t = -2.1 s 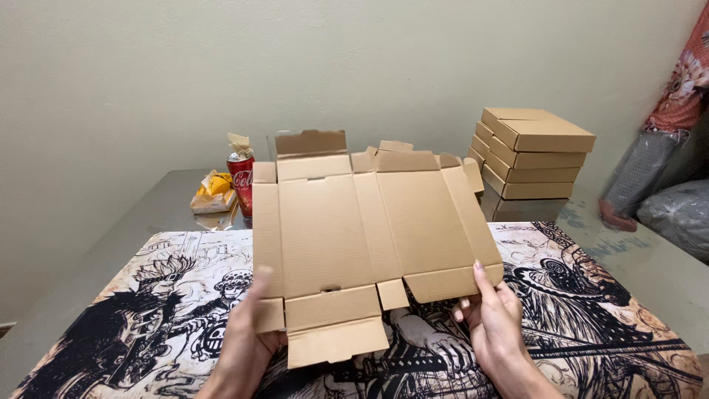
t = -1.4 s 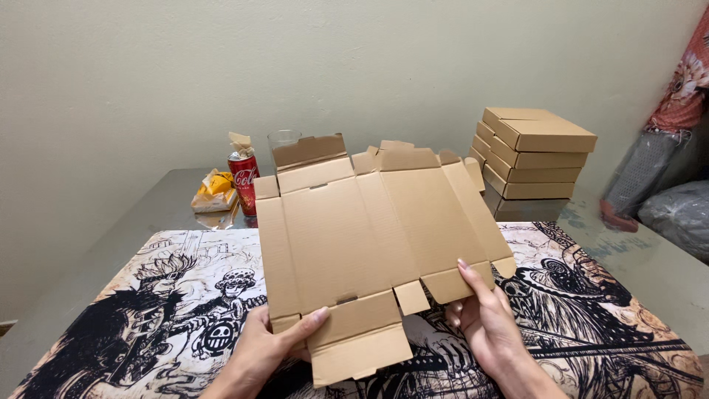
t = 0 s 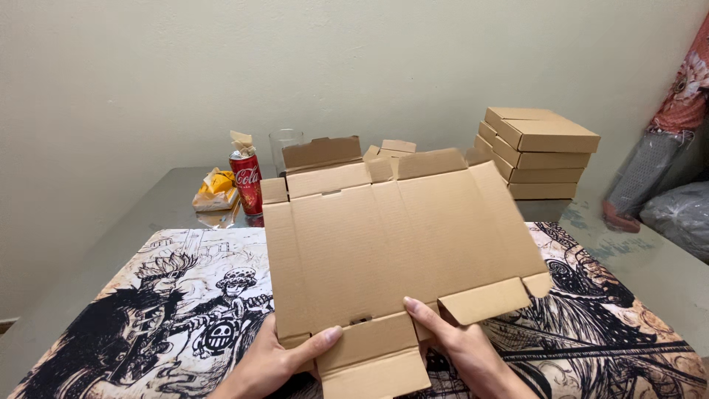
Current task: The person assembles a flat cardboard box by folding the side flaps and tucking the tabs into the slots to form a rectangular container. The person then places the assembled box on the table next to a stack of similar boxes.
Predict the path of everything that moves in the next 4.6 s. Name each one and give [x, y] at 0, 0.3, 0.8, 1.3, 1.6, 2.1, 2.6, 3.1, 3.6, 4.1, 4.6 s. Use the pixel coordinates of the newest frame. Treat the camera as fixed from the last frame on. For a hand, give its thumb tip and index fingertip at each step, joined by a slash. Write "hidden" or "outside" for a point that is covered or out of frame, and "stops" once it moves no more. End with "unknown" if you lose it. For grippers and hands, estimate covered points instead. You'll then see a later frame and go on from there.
flat brown cardboard box blank: [393, 245] [395, 244] [393, 245] [388, 239] [363, 224] [357, 220] [358, 214] [354, 206] [341, 222] [343, 215] [340, 221]
left hand: [333, 339]/[331, 312] [334, 336]/[335, 315] [333, 336]/[341, 330] [328, 331]/[334, 310] [324, 323]/[328, 307] [328, 328]/[330, 308] [332, 336]/[331, 311] [331, 335]/[329, 301] [345, 364]/[344, 347] [345, 353]/[340, 355] [352, 372]/[335, 374]
right hand: [411, 310]/[403, 300] [400, 318]/[393, 320] [406, 314]/[400, 306] [397, 333]/[390, 318] [393, 329]/[387, 341] [401, 326]/[396, 335] [401, 322]/[401, 337] [409, 310]/[406, 314] [428, 293]/[415, 287] [403, 316]/[398, 304] [405, 310]/[403, 305]

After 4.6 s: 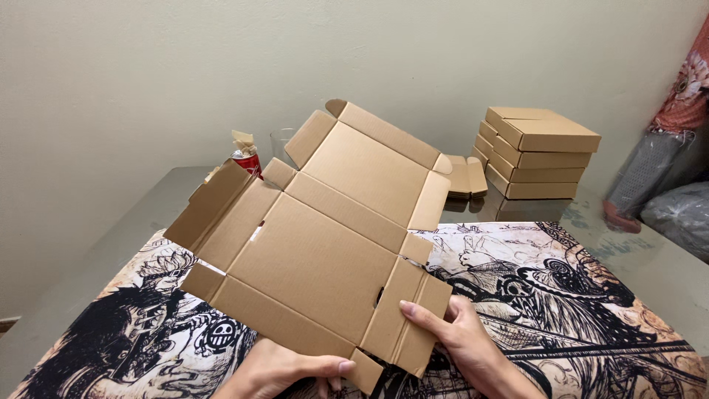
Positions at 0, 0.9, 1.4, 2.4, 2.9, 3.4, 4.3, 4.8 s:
flat brown cardboard box blank: [341, 222] [335, 215] [338, 205] [345, 205] [349, 204] [354, 202] [357, 200] [365, 201]
left hand: [353, 371]/[335, 374] [351, 360]/[328, 384] [314, 318]/[320, 308] [315, 306]/[328, 334] [302, 299]/[302, 296] [305, 300]/[304, 291] [325, 318]/[325, 297] [339, 332]/[339, 323]
right hand: [406, 310]/[404, 305] [396, 333]/[389, 314] [413, 306]/[407, 298] [434, 283]/[438, 282] [441, 280]/[440, 276] [447, 278]/[444, 280] [430, 287]/[433, 297] [426, 296]/[436, 283]

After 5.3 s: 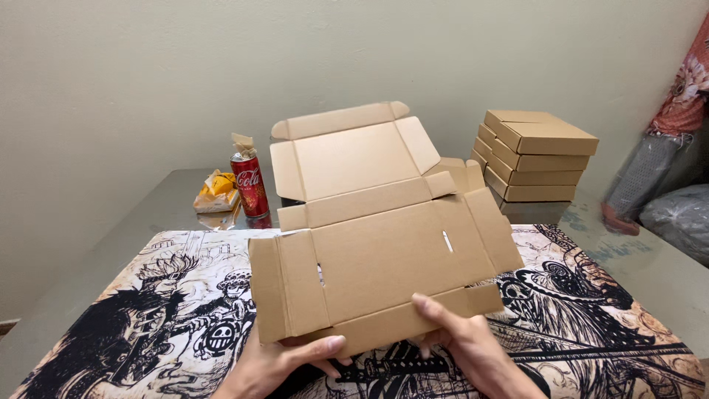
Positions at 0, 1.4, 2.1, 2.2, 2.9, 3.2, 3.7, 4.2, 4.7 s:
flat brown cardboard box blank: [371, 214] [368, 208] [356, 209] [358, 208] [363, 210] [364, 213] [361, 222] [380, 210] [338, 257]
left hand: [344, 349]/[342, 330] [339, 348]/[333, 318] [326, 319]/[322, 296] [325, 317]/[321, 298] [324, 314]/[331, 304] [324, 314]/[338, 319] [322, 317]/[321, 289] [241, 276]/[287, 268] [221, 274]/[288, 287]
right hand: [418, 308]/[410, 326] [421, 299]/[414, 303] [422, 300]/[428, 294] [420, 299]/[427, 291] [419, 297]/[427, 300] [417, 297]/[420, 298] [429, 293]/[436, 286] [444, 284]/[441, 277] [433, 296]/[439, 287]

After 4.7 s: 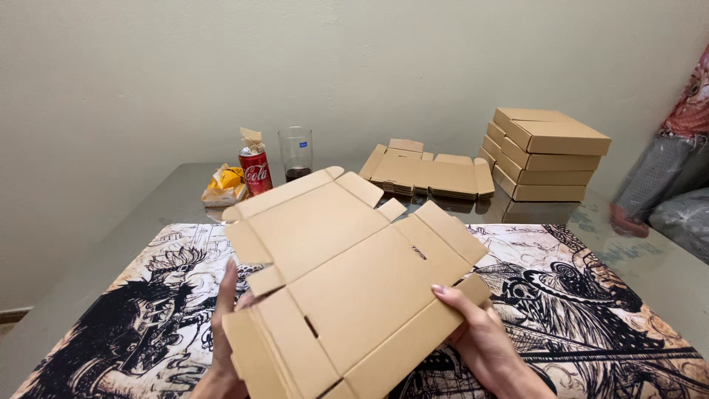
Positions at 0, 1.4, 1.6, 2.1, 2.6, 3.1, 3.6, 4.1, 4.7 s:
left hand: [229, 268]/[295, 283] [315, 303]/[305, 281] [311, 293]/[311, 286] [293, 286]/[293, 274] [294, 289]/[302, 284] [286, 288]/[294, 285] [286, 285]/[296, 286] [289, 287]/[297, 288] [253, 276]/[269, 269]
right hand: [440, 295]/[446, 286] [415, 310]/[408, 304] [412, 313]/[403, 303] [415, 310]/[407, 302] [422, 301]/[412, 304] [430, 296]/[424, 299] [431, 295]/[425, 294] [431, 295]/[423, 290] [436, 293]/[428, 289]

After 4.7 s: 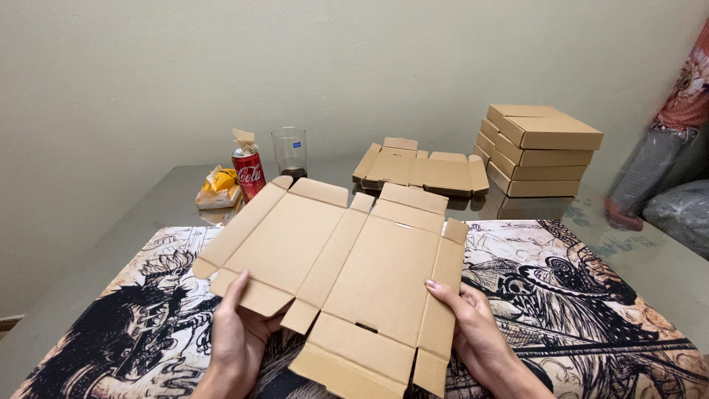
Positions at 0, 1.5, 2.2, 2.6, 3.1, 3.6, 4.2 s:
flat brown cardboard box blank: [342, 260] [356, 264] [358, 259] [355, 258] [394, 219] [387, 219] [378, 206]
left hand: [247, 278]/[263, 270] [224, 278]/[235, 267] [276, 287]/[288, 285] [263, 277]/[282, 277] [344, 328]/[357, 323] [336, 323]/[346, 311] [315, 298]/[331, 294]
right hand: [431, 291]/[423, 286] [450, 286]/[441, 282] [452, 283]/[450, 283] [445, 287]/[437, 288] [413, 307]/[417, 286] [405, 314]/[408, 301] [425, 295]/[423, 286]

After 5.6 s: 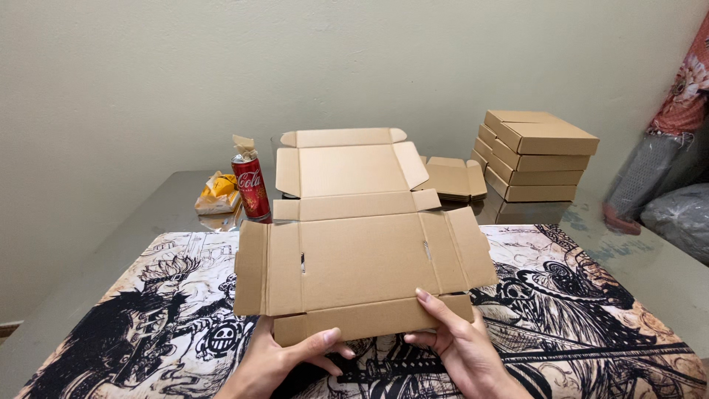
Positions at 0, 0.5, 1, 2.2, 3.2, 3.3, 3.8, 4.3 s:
left hand: [342, 338]/[333, 307] [324, 324]/[324, 306] [331, 330]/[329, 304] stops

